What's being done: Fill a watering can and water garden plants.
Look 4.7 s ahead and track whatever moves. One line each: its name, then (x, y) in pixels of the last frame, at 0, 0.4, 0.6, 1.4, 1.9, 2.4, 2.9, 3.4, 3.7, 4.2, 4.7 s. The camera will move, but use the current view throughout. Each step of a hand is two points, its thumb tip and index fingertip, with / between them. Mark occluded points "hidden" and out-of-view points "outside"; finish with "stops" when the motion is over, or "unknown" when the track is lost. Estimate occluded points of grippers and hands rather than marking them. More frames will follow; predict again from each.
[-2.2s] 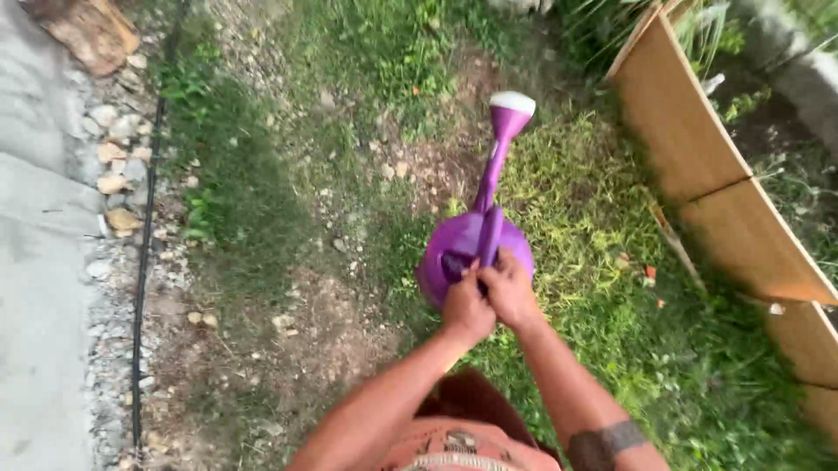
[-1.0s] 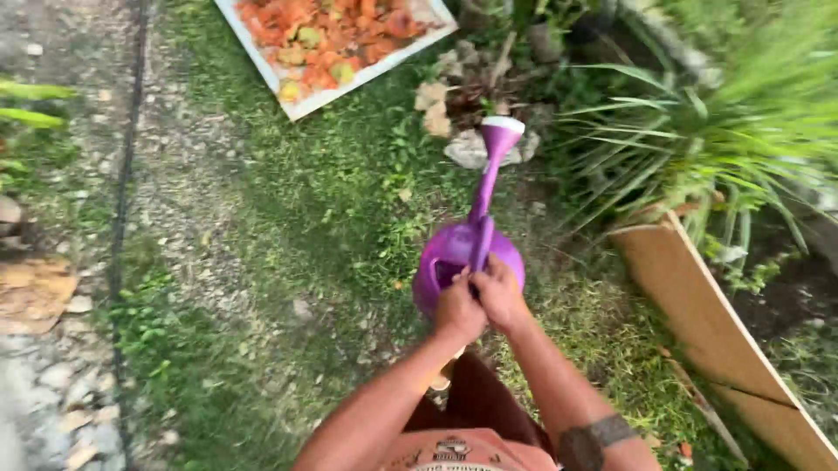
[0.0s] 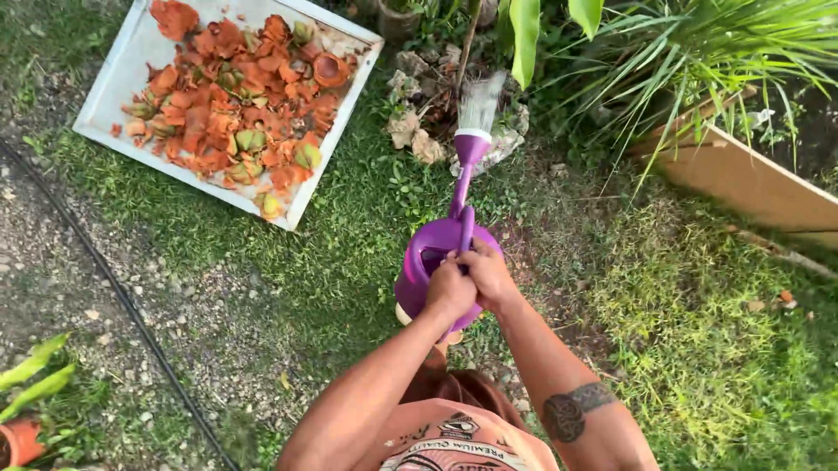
purple watering can: (449, 256) (423, 283) (398, 290) (335, 259) (339, 251) stops
left hand: (471, 266)/(466, 255) (440, 277)/(438, 274) (417, 285)/(419, 284) (355, 262)/(359, 270) (362, 252)/(367, 260) (360, 246)/(364, 257) (361, 246)/(362, 258) (359, 246)/(362, 257) (359, 244)/(363, 253) (361, 245)/(365, 257) (366, 243)/(369, 259)
right hand: (457, 257)/(451, 243) (427, 272)/(421, 253) (404, 278)/(411, 252) (354, 256)/(373, 237) (363, 240)/(377, 226) (349, 231)/(356, 215) (349, 231)/(355, 216) (349, 230)/(351, 216) (351, 229)/(354, 216) stops

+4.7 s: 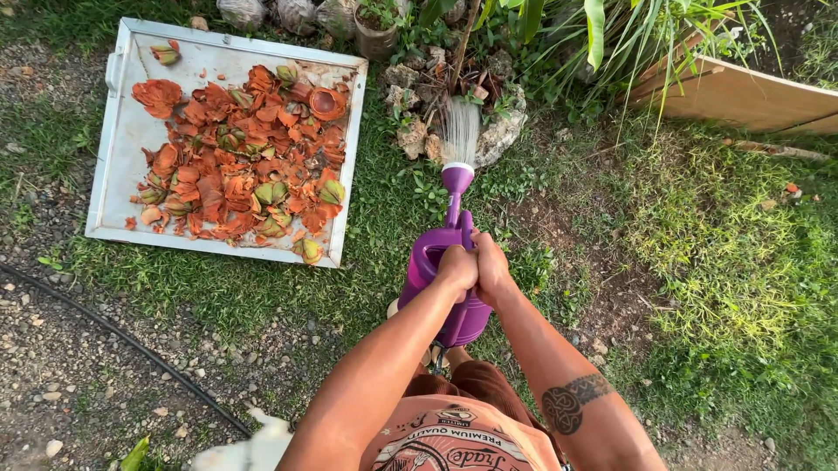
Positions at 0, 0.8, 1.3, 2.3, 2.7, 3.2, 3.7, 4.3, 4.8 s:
purple watering can: (450, 264) (453, 264) (456, 264) (426, 206) (351, 144) (347, 107) (359, 94) (320, 71) (298, 62)
left hand: (479, 248)/(483, 261) (483, 247)/(487, 260) (486, 245)/(489, 258) (441, 187)/(445, 201) (386, 125)/(396, 140) (372, 78)/(382, 101) (374, 67)/(384, 83) (333, 46)/(351, 61) (316, 30)/(330, 35)
right hand: (475, 236)/(462, 231) (476, 233)/(461, 236) (477, 231)/(464, 231) (438, 180)/(433, 173) (379, 112)/(371, 109) (369, 70)/(358, 70) (373, 59)/(369, 63) (350, 47)/(358, 46) (332, 48)/(344, 31)

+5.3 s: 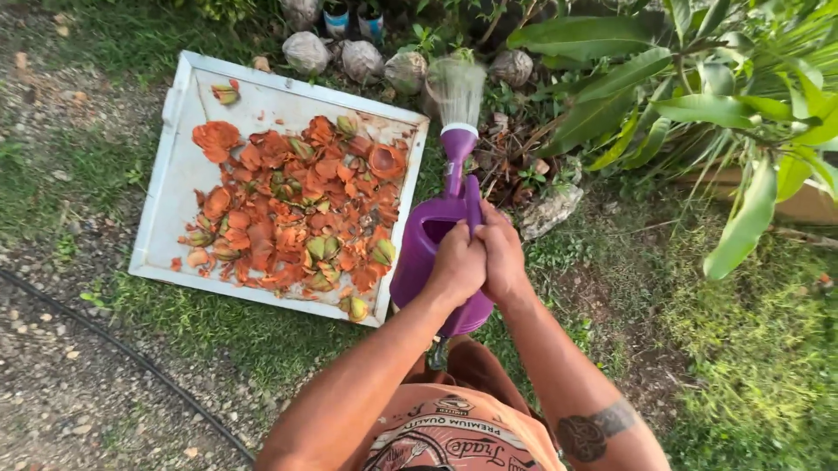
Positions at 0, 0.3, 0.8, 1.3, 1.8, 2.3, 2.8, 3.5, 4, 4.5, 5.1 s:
purple watering can: (448, 245) (450, 241) (460, 219) (475, 182) (456, 156) (453, 145) (460, 143) (462, 140) (464, 140) (464, 140) (472, 135)
left hand: (482, 227)/(487, 228) (486, 225)/(492, 233) (495, 197)/(500, 203) (499, 156)/(505, 161) (491, 127)/(499, 135) (488, 113)/(496, 126) (492, 108)/(499, 123) (494, 102)/(501, 116) (497, 105)/(503, 117) (495, 106)/(501, 119) (519, 102)/(521, 121)
right hand: (481, 231)/(477, 201) (486, 224)/(482, 199) (495, 196)/(488, 175) (498, 155)/(487, 137) (486, 122)/(480, 109) (488, 101)/(480, 93) (492, 99)/(485, 94) (492, 90)/(482, 88) (493, 87)/(480, 87) (492, 82)/(481, 84) (519, 85)/(508, 88)

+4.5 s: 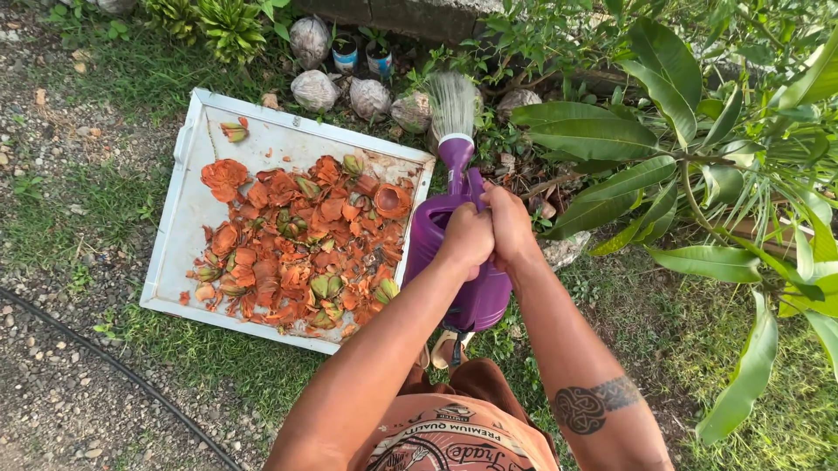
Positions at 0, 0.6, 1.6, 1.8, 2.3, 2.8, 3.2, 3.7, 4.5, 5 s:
purple watering can: (460, 241) (469, 234) (482, 238) (484, 236) (482, 229) (471, 224) (466, 224) (467, 227) (476, 223) (478, 223)
left hand: (492, 209)/(498, 221) (516, 207)/(519, 223) (536, 206)/(537, 223) (537, 205)/(538, 225) (534, 198)/(536, 217) (523, 193)/(526, 205) (526, 193)/(526, 211) (525, 196)/(524, 211) (533, 191)/(534, 208) (538, 188)/(538, 206)
right hand: (489, 192)/(479, 182) (517, 192)/(507, 182) (537, 187)/(523, 199) (539, 186)/(523, 194) (534, 181)/(519, 188) (525, 175)/(509, 178) (522, 173)/(508, 185) (520, 172)/(509, 188) (528, 165)/(513, 180) (529, 161)/(515, 184)

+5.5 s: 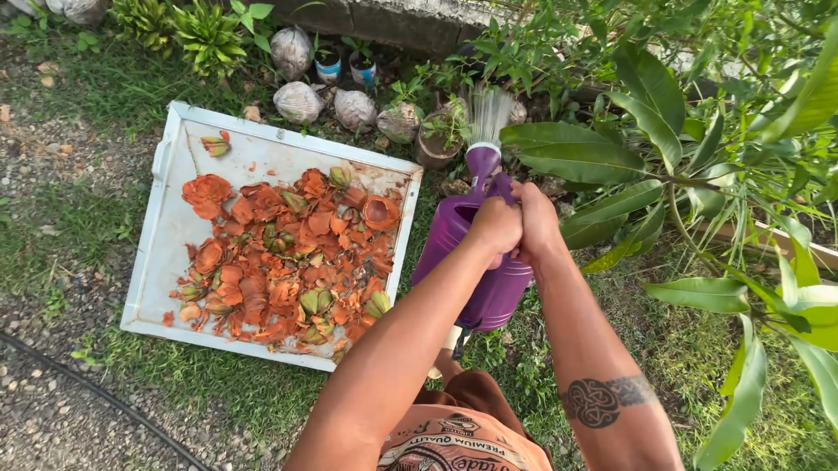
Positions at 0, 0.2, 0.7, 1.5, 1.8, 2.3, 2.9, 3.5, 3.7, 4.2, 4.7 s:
purple watering can: (474, 243) (469, 245) (462, 248) (501, 363) (519, 460) outside outside outside outside outside outside
left hand: (526, 207)/(529, 225) (511, 208)/(519, 225) (493, 239)/(500, 236) (521, 379)/(529, 367) outside/(539, 467) outside outside outside outside outside outside
right hand: (520, 190)/(506, 184) (508, 192)/(490, 183) (500, 232)/(498, 209) (517, 366)/(522, 325) (528, 470)/(532, 417) outside outside outside outside outside outside

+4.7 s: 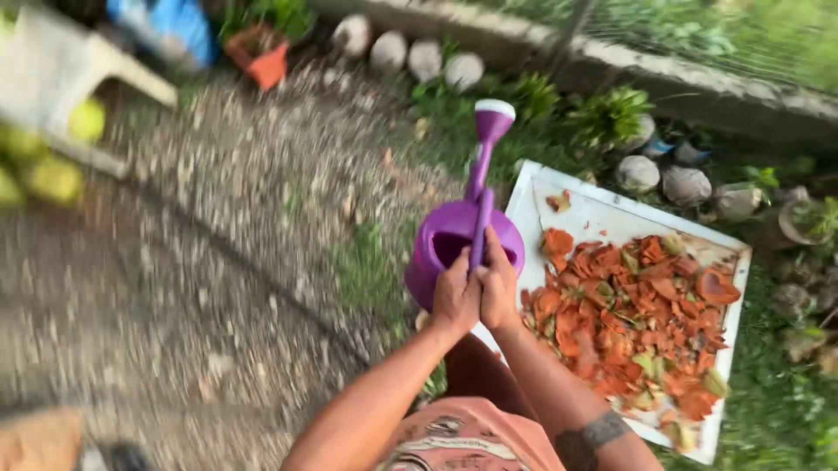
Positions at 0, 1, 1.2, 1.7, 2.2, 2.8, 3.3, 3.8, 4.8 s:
purple watering can: (465, 243) (543, 98) (535, 100) (524, 119) (493, 88) (494, 68) (507, 61) (499, 70) (500, 71)
left hand: (482, 262)/(483, 247) (579, 83)/(578, 100) (572, 86)/(570, 103) (556, 99)/(550, 118) (534, 78)/(527, 96) (539, 66)/(530, 82) (554, 55)/(545, 72) (548, 66)/(539, 80) (549, 66)/(541, 81)
right hand: (482, 267)/(491, 222) (578, 115)/(582, 108) (576, 113)/(564, 114) (563, 113)/(560, 115) (542, 87)/(537, 92) (548, 64)/(534, 64) (562, 58)/(554, 55) (558, 63)/(542, 68) (560, 56)/(548, 69)

